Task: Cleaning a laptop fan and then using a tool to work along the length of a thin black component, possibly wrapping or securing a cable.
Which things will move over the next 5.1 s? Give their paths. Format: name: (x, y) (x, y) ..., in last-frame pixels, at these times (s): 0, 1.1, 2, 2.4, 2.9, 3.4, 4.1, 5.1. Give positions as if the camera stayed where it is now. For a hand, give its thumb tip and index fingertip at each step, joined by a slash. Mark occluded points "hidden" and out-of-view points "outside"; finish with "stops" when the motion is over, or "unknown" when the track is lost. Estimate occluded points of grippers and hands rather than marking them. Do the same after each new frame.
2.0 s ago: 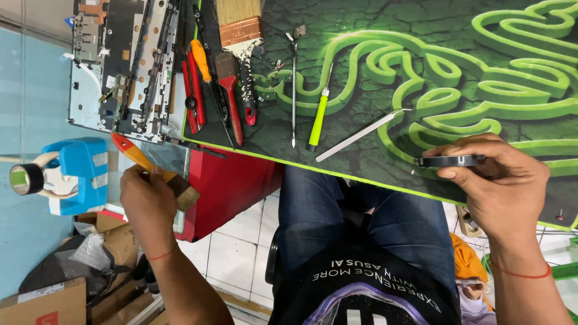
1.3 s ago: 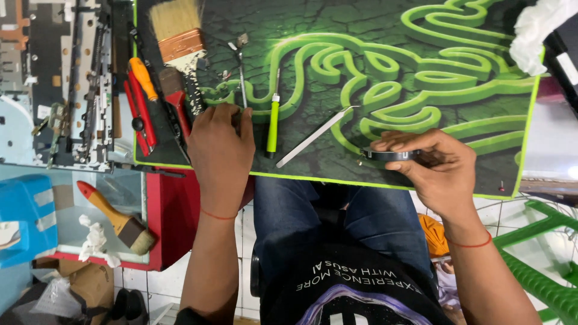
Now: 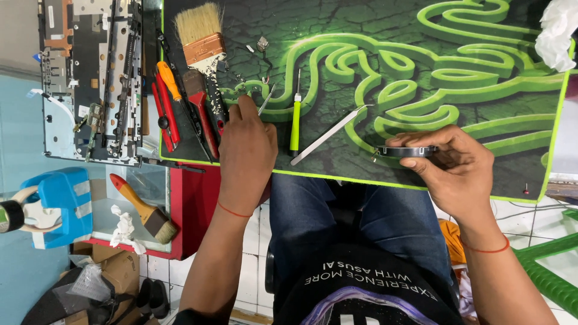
laptop cooling fan: (406, 151) (409, 151) (410, 161) (413, 165) stops
thin metal pry tool: (264, 105) (252, 119) (338, 165) (336, 162) (347, 186) (350, 197) (354, 200) (356, 201)
left hand: (261, 126)/(254, 118) (246, 139)/(254, 92) (379, 163)/(390, 147) (389, 164)/(389, 158) (396, 172)/(397, 162) (397, 177)/(399, 168) (396, 178)/(403, 166) (401, 180)/(406, 170)
right hand: (402, 160)/(414, 149) (404, 159)/(415, 149) (397, 165)/(401, 155) (404, 169)/(399, 158) (400, 168)/(397, 161) (410, 171)/(396, 162) stops

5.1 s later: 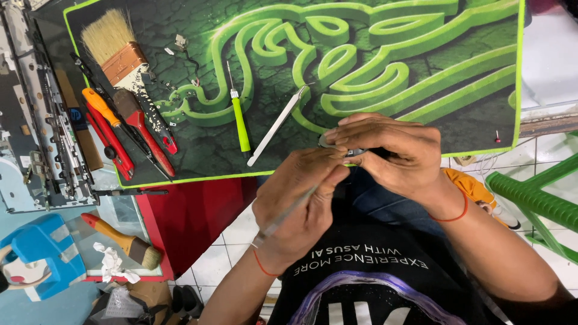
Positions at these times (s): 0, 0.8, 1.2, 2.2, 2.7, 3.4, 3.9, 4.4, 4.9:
laptop cooling fan: (354, 151) (346, 156) (340, 150) (339, 149) (333, 153) (347, 94) (347, 100) (344, 102) hidden
thin metal pry tool: (289, 209) (274, 191) (239, 203) (270, 203) (275, 205) (219, 138) (223, 113) (213, 123) (213, 123)
neon green screwdriver: (239, 118) (239, 118) (239, 118) (239, 118) (239, 118) (239, 118) (239, 118) (228, 122) (167, 204)
left hand: (341, 170)/(343, 159) (319, 168)/(331, 167) (301, 169)/(305, 165) (321, 167)/(323, 160) (322, 170)/(322, 166) (233, 167)/(225, 182) (234, 134)/(219, 152) (236, 132)/(224, 152) (167, 216)/(159, 210)
right hand: (352, 158)/(341, 149) (345, 168)/(346, 147) (348, 152)/(344, 142) (338, 150)/(334, 144) (338, 157)/(330, 152) (373, 98)/(356, 99) (360, 118)/(359, 108) (357, 118)/(357, 91) (285, 103)/(264, 98)

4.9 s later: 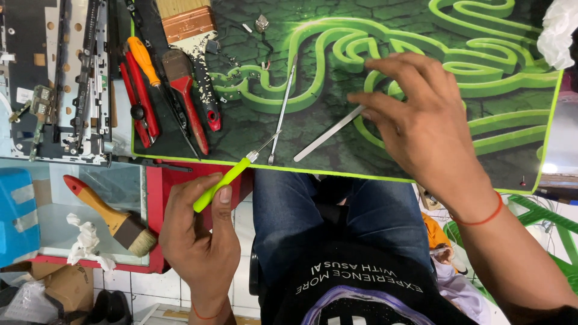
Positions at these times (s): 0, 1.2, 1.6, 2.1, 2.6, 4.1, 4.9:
neon green screwdriver: (229, 177) (343, 189) (412, 202) (441, 171) (420, 146) hidden hidden
left hand: (224, 190)/(217, 182) (323, 206)/(321, 187) (381, 228)/(378, 199) (408, 193)/(422, 174) (414, 141)/(389, 147) (419, 133)/(437, 131) (430, 161)/(433, 165)
right hand: (365, 106)/(351, 96) (412, 155)/(404, 157) (469, 166)/(441, 172) (442, 148)/(435, 151) (410, 130)/(420, 107) (424, 131)/(412, 141) (428, 143)/(417, 148)

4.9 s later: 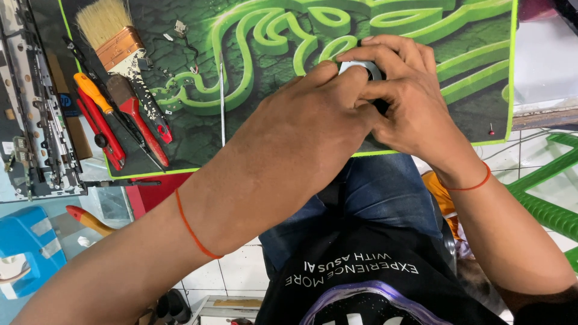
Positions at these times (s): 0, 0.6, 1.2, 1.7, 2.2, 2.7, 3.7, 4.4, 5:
laptop cooling fan: (363, 74) (366, 74) (361, 77) (362, 86) (364, 86) (335, 99) (343, 90) stops
neon green screwdriver: hidden hidden hidden hidden hidden (160, 125) (148, 157) (253, 109) (313, 32)
left hand: (344, 131)/(350, 135) (340, 128)/(354, 123) (341, 126)/(340, 142) (335, 115)/(342, 127) (312, 106)/(340, 89) (160, 125)/(161, 127) (139, 162)/(142, 157) (249, 117)/(213, 146) (327, 24)/(288, 47)
right hand: (367, 108)/(355, 116) (364, 101)/(344, 107) (357, 100)/(335, 104) (345, 108)/(335, 56) (352, 103)/(333, 54) (317, 81)/(310, 63) (241, 102)/(250, 107) (303, 81)/(315, 87) (365, 35)/(367, 42)

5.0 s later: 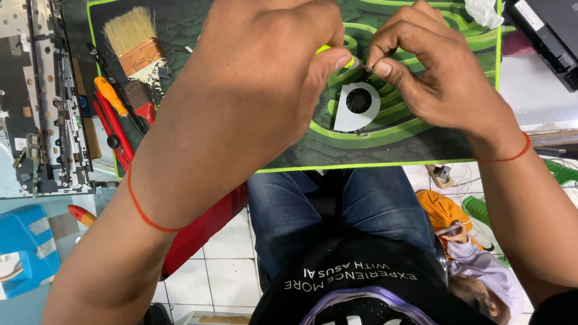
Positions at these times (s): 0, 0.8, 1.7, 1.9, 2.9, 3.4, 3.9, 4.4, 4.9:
laptop cooling fan: (357, 107) (357, 107) (357, 104) (358, 105) (369, 113) (370, 115) (369, 117) (364, 120) (347, 136)
neon green screwdriver: (336, 56) hidden hidden hidden hidden hidden hidden hidden (281, 55)
left hand: (347, 50)/(315, 67) (339, 62)/(324, 68) (307, 70)/(317, 74) (309, 74)/(325, 74) (343, 76)/(357, 70) (335, 79)/(377, 66) (338, 83)/(363, 84) (337, 87)/(351, 85) (282, 63)/(261, 61)
right hand: (374, 60)/(374, 66) (358, 78)/(364, 83) (356, 102)/(347, 79) (355, 102)/(347, 81) (367, 96)/(366, 93) (368, 96)/(369, 92) (368, 101)/(369, 96) (373, 98)/(372, 94) (356, 100)/(343, 79)

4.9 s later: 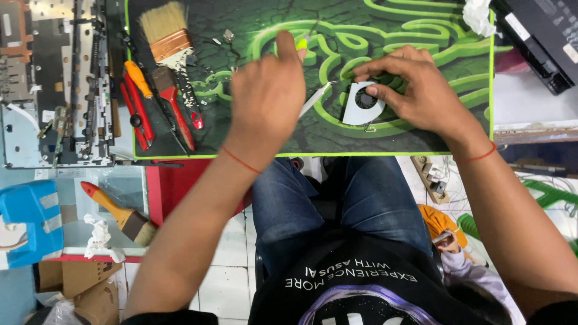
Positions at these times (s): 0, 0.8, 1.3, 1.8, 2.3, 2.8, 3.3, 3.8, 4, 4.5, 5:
yellow paintbrush with red tip: (119, 213) (101, 213) (78, 234) (320, 157) (162, 197) (100, 215) (63, 248) stops
laptop cooling fan: (363, 103) (367, 126) (374, 125) (376, 135) (370, 118) (375, 21) outside outside stops
neon green screwdriver: (302, 45) (283, 88) stops
long thin black laptop component: (92, 92) (92, 92) (92, 92) (92, 92) (92, 92) (92, 92) (92, 92) (92, 92) (92, 92) (87, 89) (279, 108)
left hand: (302, 53)/(283, 50) (132, 195)/(105, 212) (118, 218)/(100, 217) (335, 144)/(335, 131) (187, 199)/(167, 187) (115, 222)/(102, 218) (100, 250)/(95, 236) (118, 283)/(179, 223) (73, 211)/(79, 203) (86, 127)/(80, 130) (266, 179)/(261, 177)
right hand: (366, 92)/(355, 72) (369, 160)/(359, 109) (383, 159)/(372, 114) (374, 156)/(370, 123) (366, 142)/(367, 98) (365, 48)/outside (341, 34)/outside outside/(167, 301) (213, 252)/(234, 248) (279, 225)/(270, 215) (321, 171)/(309, 147)

